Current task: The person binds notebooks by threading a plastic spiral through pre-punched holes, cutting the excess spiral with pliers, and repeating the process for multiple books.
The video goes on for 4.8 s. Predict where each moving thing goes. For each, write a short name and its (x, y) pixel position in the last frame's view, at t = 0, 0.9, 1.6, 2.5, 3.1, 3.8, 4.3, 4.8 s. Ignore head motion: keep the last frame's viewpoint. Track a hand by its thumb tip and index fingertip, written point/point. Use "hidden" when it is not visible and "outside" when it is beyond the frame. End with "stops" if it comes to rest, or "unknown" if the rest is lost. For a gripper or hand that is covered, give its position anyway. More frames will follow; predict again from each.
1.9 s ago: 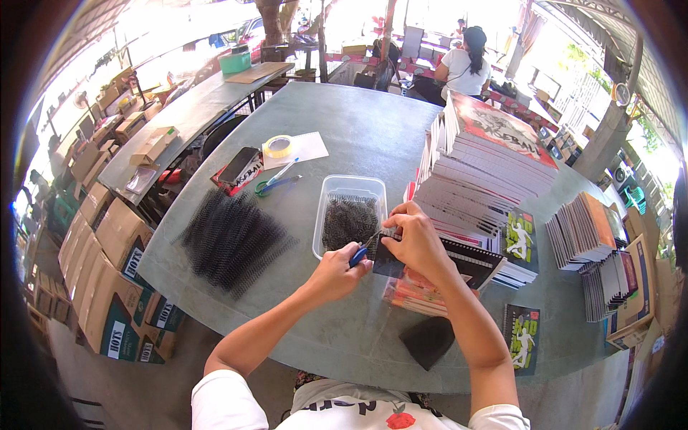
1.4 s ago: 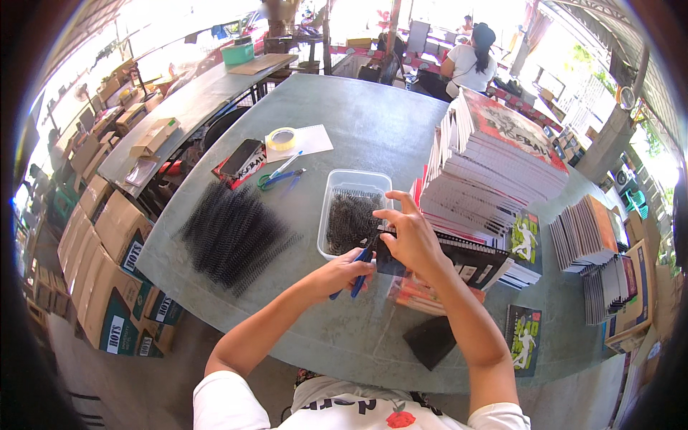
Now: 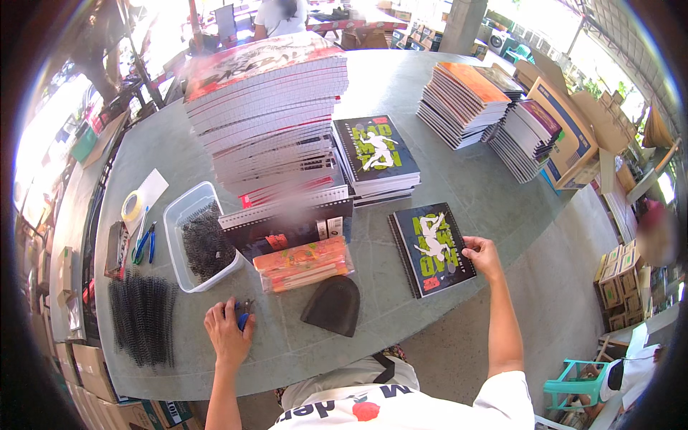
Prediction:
black rubber pad: (332, 305) (332, 305) (332, 305) (332, 305) (332, 305) (332, 305) (207, 258) (198, 259)
dark badminton notebook: (290, 229) (309, 226) (315, 221) (309, 225) (302, 225) (303, 226) (301, 232) (311, 235)
black plastic spiral coil: hidden (135, 305) hidden (204, 274) (190, 271) (193, 277) (227, 252) (226, 255)
left hand: (246, 320)/(232, 302) (145, 330)/(146, 335) (147, 278)/(143, 263) (212, 250)/(220, 257) (211, 257)/(208, 248) (222, 259)/(215, 251) (252, 284)/(238, 251) (189, 263)/(171, 249)
right hand: (460, 253)/(460, 238) (243, 233)/(235, 222) (229, 252)/(245, 239) (230, 252)/(225, 244) (222, 246)/(222, 237) (228, 238)/(223, 228) (285, 238)/(282, 224) (289, 245)/(284, 237)

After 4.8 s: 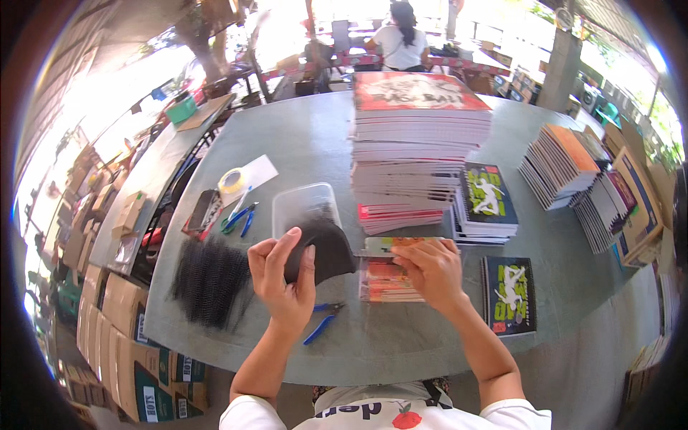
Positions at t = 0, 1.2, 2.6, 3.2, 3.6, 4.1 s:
blue-handled cutting pliers: (325, 316) (325, 316) (325, 316) (325, 316) (319, 318) (323, 272)
black rubber pad: (323, 250) (375, 278) (403, 328) stops
dark badminton notebook: (406, 258) (407, 255) (393, 257) stops
black plastic spiral coil: (349, 255) (385, 244) (385, 249) (387, 248) (385, 244) (385, 242)
left hand: (307, 252)/(297, 234) (363, 253)/(362, 241) (424, 250)/(426, 240) (447, 260)/(447, 247) (309, 326)/(312, 303) (326, 279)/(333, 278)
right hand: (399, 261)/(397, 252) (418, 254)/(416, 246) (426, 261)/(424, 249) (437, 265)/(437, 251) (407, 247)/(413, 217) (338, 251)/(324, 237)

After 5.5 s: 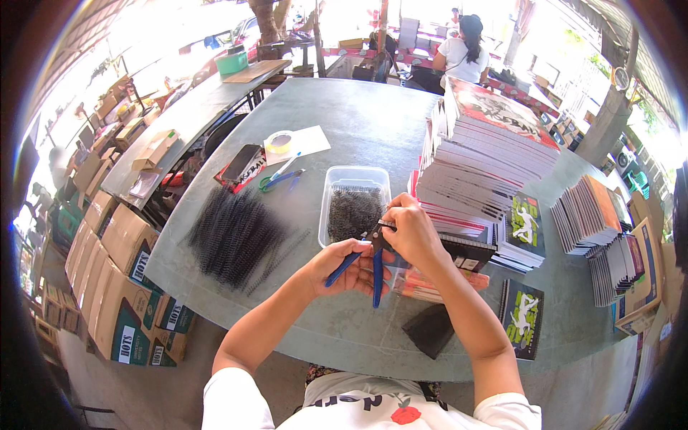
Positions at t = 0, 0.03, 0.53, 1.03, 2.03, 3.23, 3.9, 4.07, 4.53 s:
blue-handled cutting pliers: (368, 254) (367, 254) (337, 268) (382, 270) (361, 301) stops
dark badminton notebook: (441, 252) (440, 252) (427, 249) (574, 280) (523, 319) stops
dark badminton notebook: hidden hidden hidden hidden hidden (506, 253) (454, 257) (449, 255) (453, 273)
dark badminton notebook: hidden hidden hidden hidden hidden (516, 220) (457, 246) stops
dark badminton notebook: (523, 223) (523, 223) (523, 223) (523, 223) (525, 222) (522, 211) (458, 239) (461, 233) (461, 233)
black plastic spiral coil: (443, 236) (442, 237) (515, 260) (572, 279) (505, 314) stops
left hand: (365, 244)/(388, 260) (364, 244)/(385, 260) (346, 262)/(345, 262) (384, 271)/(381, 265) (357, 310)/(353, 288) (465, 263)/(464, 235) (362, 270)/(351, 248) (265, 280)/(255, 283) (262, 268)/(254, 266)
right hand: (383, 230)/(385, 222) (383, 230)/(385, 222) (416, 245)/(411, 224) (555, 304)/(568, 283) (502, 260)/(508, 251) (566, 265)/(571, 248) (498, 255)/(512, 230) (438, 253)/(448, 221) (424, 275)/(419, 259)

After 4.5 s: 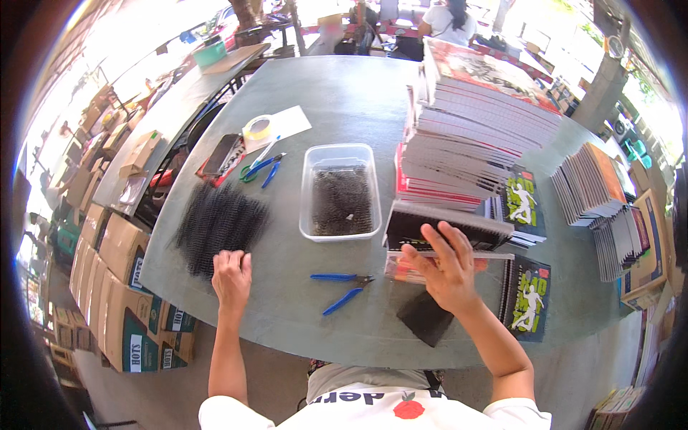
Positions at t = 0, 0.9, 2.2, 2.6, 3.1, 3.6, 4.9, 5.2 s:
black rubber pad: (426, 317) (426, 317) (426, 317) (426, 317) (434, 318) (390, 244) (404, 260) (410, 272)
dark badminton notebook: (448, 258) (446, 241) (448, 240) (449, 233) (450, 239) (445, 235) (445, 236) (436, 234)
black plastic spiral coil: hidden (291, 278) (349, 227) (354, 216) (360, 219) (374, 201) (367, 208) (393, 210)
left hand: (249, 262)/(241, 260) (289, 288)/(295, 293) (377, 233)/(372, 213) (363, 217)/(366, 211) (426, 296)/(426, 274) (374, 234)/(379, 214) (392, 234)/(400, 220) (407, 236)/(417, 223)
right hand: (417, 261)/(408, 245) (397, 224)/(404, 215) (407, 230)/(404, 221) (401, 227)/(401, 215) (397, 225)/(399, 211) (438, 237)/(442, 227) (452, 239)/(450, 234) (452, 239)/(450, 231)

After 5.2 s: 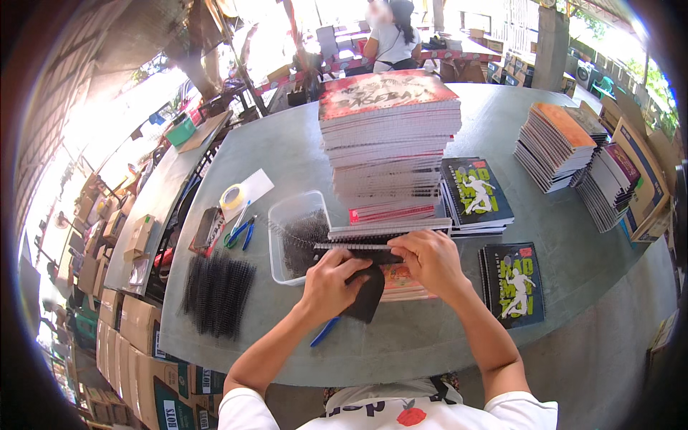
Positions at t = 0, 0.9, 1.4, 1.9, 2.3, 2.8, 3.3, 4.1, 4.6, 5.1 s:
blue-handled cutting pliers: (326, 329) (326, 329) (326, 329) (326, 329) (326, 329) (326, 329) (326, 318) (291, 280) (305, 287) (312, 308)
black rubber pad: (363, 293) (386, 257) (405, 259) (420, 316) (405, 321) stops
dark badminton notebook: (378, 255) (394, 254) (382, 253) (372, 262) (380, 258) (379, 257) (384, 256) (388, 248) (391, 248) (513, 219)
black plastic spiral coil: (328, 246) (369, 248) (368, 246) (367, 256) (379, 253) (378, 246) (380, 247) (385, 234) (390, 233) (515, 191)
left hand: (349, 264)/(351, 251) (370, 244)/(372, 233) (394, 256)/(400, 242) (415, 298)/(420, 282) (412, 261)/(413, 244) (437, 256)/(435, 246) (317, 329)/(320, 309) (316, 278)/(329, 278) (325, 292)/(329, 282) (314, 318)/(306, 298)
right hand: (395, 254)/(391, 248) (416, 250)/(412, 244) (436, 233)/(414, 245) (420, 255)/(413, 247) (423, 261)/(419, 250) (438, 260)/(429, 246) (335, 266)/(330, 252) (324, 250)/(324, 241) (324, 255)/(314, 245) (541, 252)/(543, 241)

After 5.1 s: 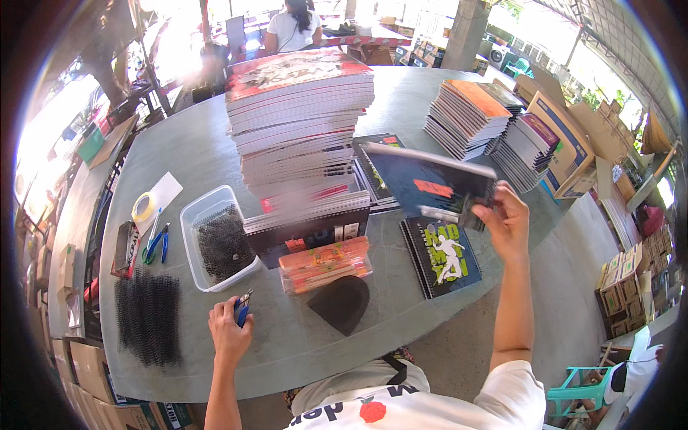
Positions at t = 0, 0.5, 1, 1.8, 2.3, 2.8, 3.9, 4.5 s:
blue-handled cutting pliers: (242, 310) (245, 320) (227, 329) stops
dark badminton notebook: (432, 186) (445, 252) (437, 251) stops
black plastic spiral coil: (432, 158) (423, 258) (415, 257) stops
black plastic spiral coil: hidden hidden hidden (155, 329) (218, 274) (223, 267) (218, 256) (230, 260)
left hand: (246, 320)/(234, 301) (243, 328)/(226, 311) (171, 352)/(164, 349) (133, 330)/(138, 321) (235, 269)/(236, 258) (246, 257)/(245, 260) (228, 247)/(229, 242) (240, 261)/(244, 261)
right hand: (467, 214)/(468, 202) (474, 250)/(475, 246) (423, 271)/(423, 258) (285, 255)/(268, 239) (253, 249)/(271, 241) (255, 252)/(260, 243) (254, 244)/(256, 237) (256, 246)/(259, 240)

